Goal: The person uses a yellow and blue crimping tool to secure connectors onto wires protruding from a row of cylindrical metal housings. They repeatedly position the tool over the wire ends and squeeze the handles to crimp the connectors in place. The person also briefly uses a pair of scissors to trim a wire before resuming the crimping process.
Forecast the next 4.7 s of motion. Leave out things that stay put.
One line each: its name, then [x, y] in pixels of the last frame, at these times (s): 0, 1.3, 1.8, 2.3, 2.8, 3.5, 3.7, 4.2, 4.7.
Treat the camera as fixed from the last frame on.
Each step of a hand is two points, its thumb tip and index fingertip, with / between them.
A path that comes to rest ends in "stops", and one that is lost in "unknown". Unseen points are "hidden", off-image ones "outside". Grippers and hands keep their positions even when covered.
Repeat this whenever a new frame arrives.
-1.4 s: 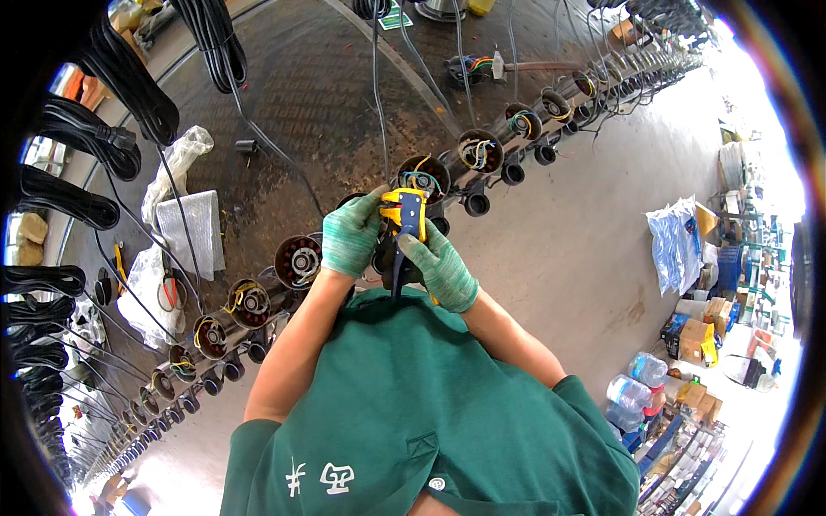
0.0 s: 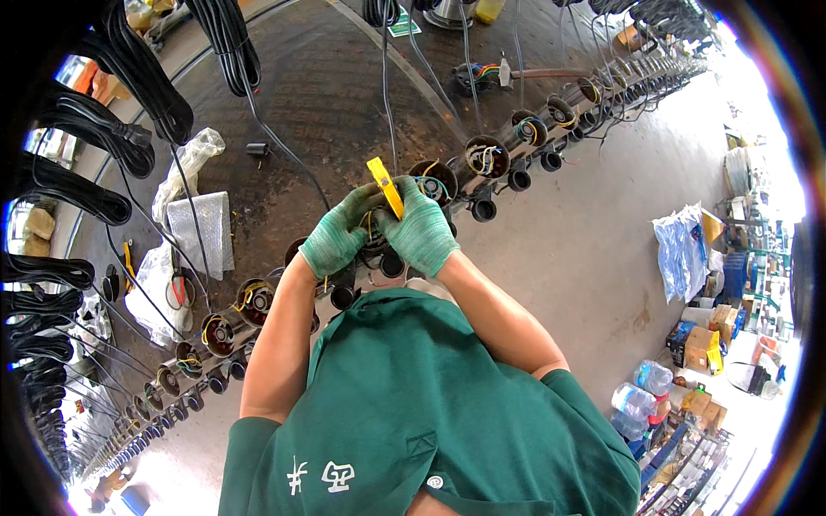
yellow and blue crimping tool: [387, 190] [399, 179] [429, 182] [421, 212] [424, 209] [491, 222] [488, 223] [506, 174] [543, 205]
yellow and white wire bunch: [369, 226] [377, 223] [391, 210] [389, 208] [387, 208] [375, 211] [371, 212] [362, 214] [362, 214]
left hand: [370, 235]/[378, 186] [359, 194]/[382, 191] [382, 210]/[384, 196] [380, 210]/[384, 198] [380, 211]/[383, 201] [387, 189]/[398, 166] [405, 198]/[422, 170] [319, 214]/[312, 190] [186, 303]/[180, 299]
right hand: [377, 215]/[389, 191] [382, 195]/[391, 179] [408, 196]/[407, 180] [427, 219]/[409, 213] [428, 212]/[410, 210] [496, 227]/[479, 215] [483, 234]/[476, 218] [502, 192]/[493, 168] [536, 215]/[535, 201]

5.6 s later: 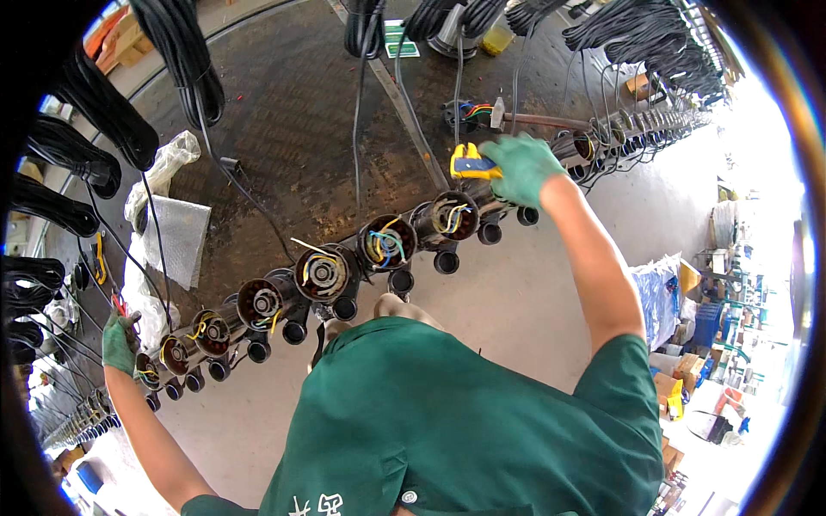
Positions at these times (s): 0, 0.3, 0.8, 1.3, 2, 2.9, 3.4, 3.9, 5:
yellow and blue crimping tool: [478, 165] [452, 153] [437, 161] stops
red-handled scissors: [119, 307] [132, 333] [99, 335] [445, 246] [501, 256] [439, 280] [431, 275] [432, 277] [442, 281]
blue and yellow wire bunch: [386, 243] [386, 243] [386, 243] [386, 243] [396, 244] [420, 246] [417, 249] [418, 251] [393, 241]
left hand: [129, 317]/[129, 310] [137, 321]/[138, 327] [118, 319]/[114, 318] [433, 276]/[424, 250] [399, 230]/[395, 211] [413, 251]/[414, 242] [412, 254]/[413, 245] [411, 253]/[413, 244] [376, 243]/[390, 225]
right hand: [500, 179]/[490, 154] [474, 157]/[459, 142] [456, 153]/[441, 144] [425, 260]/[418, 214] [475, 275]/[476, 233] [429, 291]/[420, 282] [418, 281]/[414, 284] [416, 287]/[411, 290] [425, 301]/[419, 281]

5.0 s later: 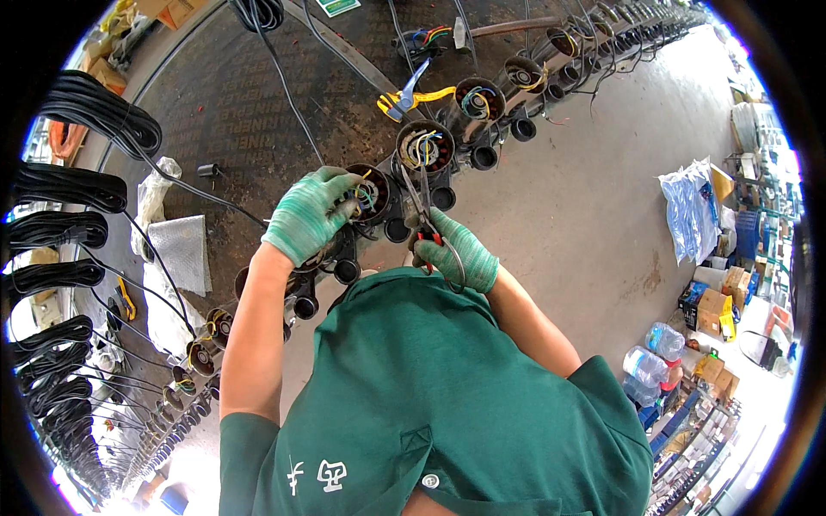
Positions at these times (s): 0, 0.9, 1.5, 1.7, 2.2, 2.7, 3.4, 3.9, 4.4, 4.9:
red-handled scissors: [427, 222] [411, 244] [391, 244] [388, 245] [388, 253] [391, 253] [409, 229] [382, 213] [387, 199] [400, 254]
blue and yellow wire bunch: [363, 193] [374, 203] [380, 207] [381, 207] [387, 212] [388, 213] [367, 191] [362, 194] [372, 204] [374, 189]
left hand: [347, 200]/[357, 178] [372, 216]/[368, 205] [379, 223]/[379, 212] [378, 226]/[379, 213] [381, 232]/[383, 218] [376, 232]/[383, 217] [367, 195]/[373, 195] [363, 197]/[372, 196] [374, 216]/[384, 201] [376, 197]/[377, 190]
right hand: [417, 247]/[408, 226] [393, 263]/[392, 246] [413, 249]/[374, 249] [371, 255]/[368, 255] [369, 268]/[366, 268] [368, 277]/[366, 273] [380, 248]/[385, 234] [375, 225]/[387, 219] [384, 222]/[399, 205] [391, 275]/[377, 246]

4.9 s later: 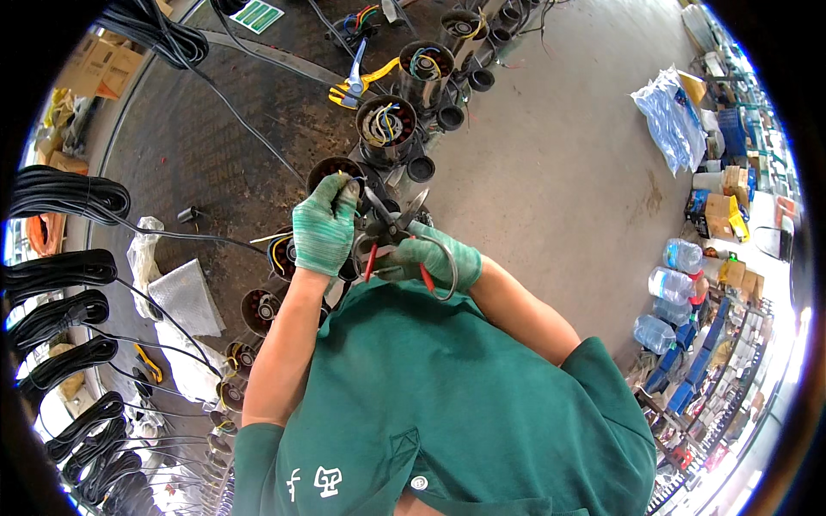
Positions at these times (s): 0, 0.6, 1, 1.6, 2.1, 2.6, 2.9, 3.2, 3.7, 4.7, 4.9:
yellow and blue crimping tool: [355, 86] [355, 86] [355, 86] [355, 86] [355, 86] [355, 86] [355, 86] [355, 86] [355, 100] [366, 35] [387, 133]
red-handled scissors: [395, 236] [382, 226] [383, 225] [423, 205] [342, 58] [273, 91] [317, 78] [321, 65] [290, 107] stops
blue and yellow wire bunch: [348, 179] [362, 184] [365, 183] [360, 187] [323, 192] [326, 194] [327, 193] [328, 194] [328, 193] [334, 183] [332, 182]
left hand: [353, 186]/[353, 180] [363, 201]/[363, 191] [363, 205]/[367, 192] [363, 207]/[363, 194] [328, 202]/[316, 182] [328, 202]/[324, 195] [329, 202]/[324, 195] [331, 202]/[326, 195] [329, 205]/[323, 196] [335, 195]/[331, 186] [336, 194]/[331, 186]
right hand: [389, 258]/[368, 233] [374, 245]/[368, 231] [375, 251]/[368, 238] [406, 221]/[400, 216] [359, 60]/[352, 44] [309, 65]/[272, 84] [354, 62]/[308, 80] [326, 75]/[337, 71] [367, 83]/[350, 81] [418, 71]/[378, 50] [431, 166]/[407, 127]

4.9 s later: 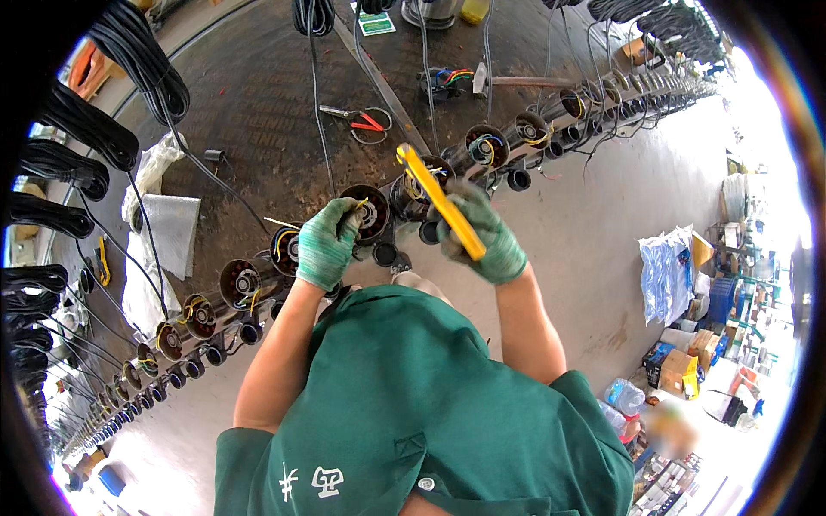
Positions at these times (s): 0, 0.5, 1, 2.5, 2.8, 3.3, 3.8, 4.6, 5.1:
yellow and blue crimping tool: [432, 191] [425, 219] [429, 232] [436, 231] [431, 232] [427, 236] [410, 244] [431, 246] [431, 246]
blue and yellow wire bunch: [360, 204] [361, 203] [375, 214] [368, 211] [365, 214] [373, 207] [380, 216] [379, 216] [367, 217]
left hand: [358, 216]/[358, 207] [357, 216]/[358, 205] [370, 224]/[371, 212] [347, 220]/[359, 203] [341, 224]/[358, 201] [364, 223]/[370, 211] [374, 231]/[376, 218] [372, 232]/[377, 217] [334, 223]/[357, 211]
right hand: [450, 235]/[448, 194] [432, 262]/[421, 226] [431, 265]/[414, 233] [435, 252]/[419, 239] [428, 255]/[416, 240] [419, 265]/[411, 243] [402, 277]/[393, 250] [428, 270]/[411, 245] [424, 269]/[415, 250]

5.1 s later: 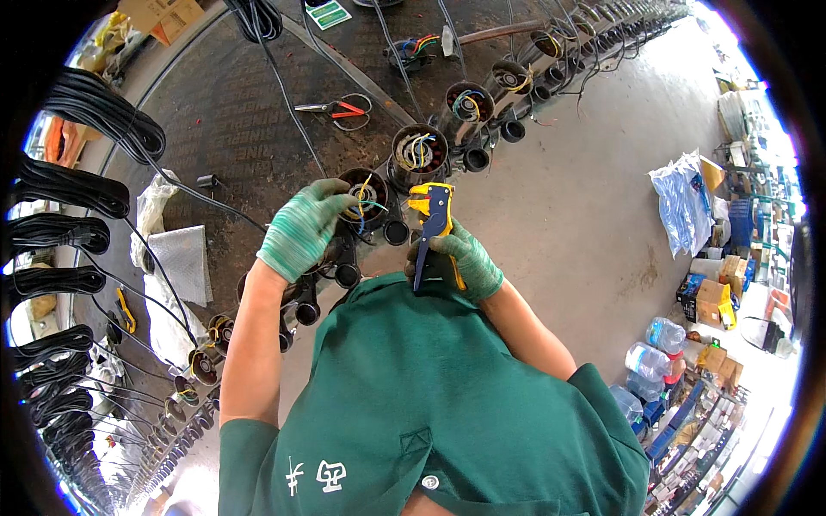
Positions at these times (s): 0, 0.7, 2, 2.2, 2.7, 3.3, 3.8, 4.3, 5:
yellow and blue crimping tool: [436, 215] [428, 210] [428, 207] [431, 206] [422, 203] [452, 203] [479, 188] [469, 185] [466, 188]
blue and yellow wire bunch: [365, 201] [395, 191] [399, 191] [405, 189] [402, 188] [404, 191] [428, 171] stops
left hand: [334, 215]/[353, 198] [383, 196]/[381, 187] [378, 198]/[379, 188] [378, 199]/[379, 190] [379, 201]/[380, 191] [381, 201]/[380, 192] [408, 152]/[399, 143] [419, 176]/[415, 171] [422, 187]/[422, 178]
right hand: [433, 238]/[421, 222] [421, 237]/[413, 213] [428, 226]/[410, 216] [432, 227]/[413, 217] [420, 224]/[406, 216] [460, 221]/[431, 210] [476, 212]/[459, 197] [474, 211]/[449, 195] [465, 216]/[449, 211]

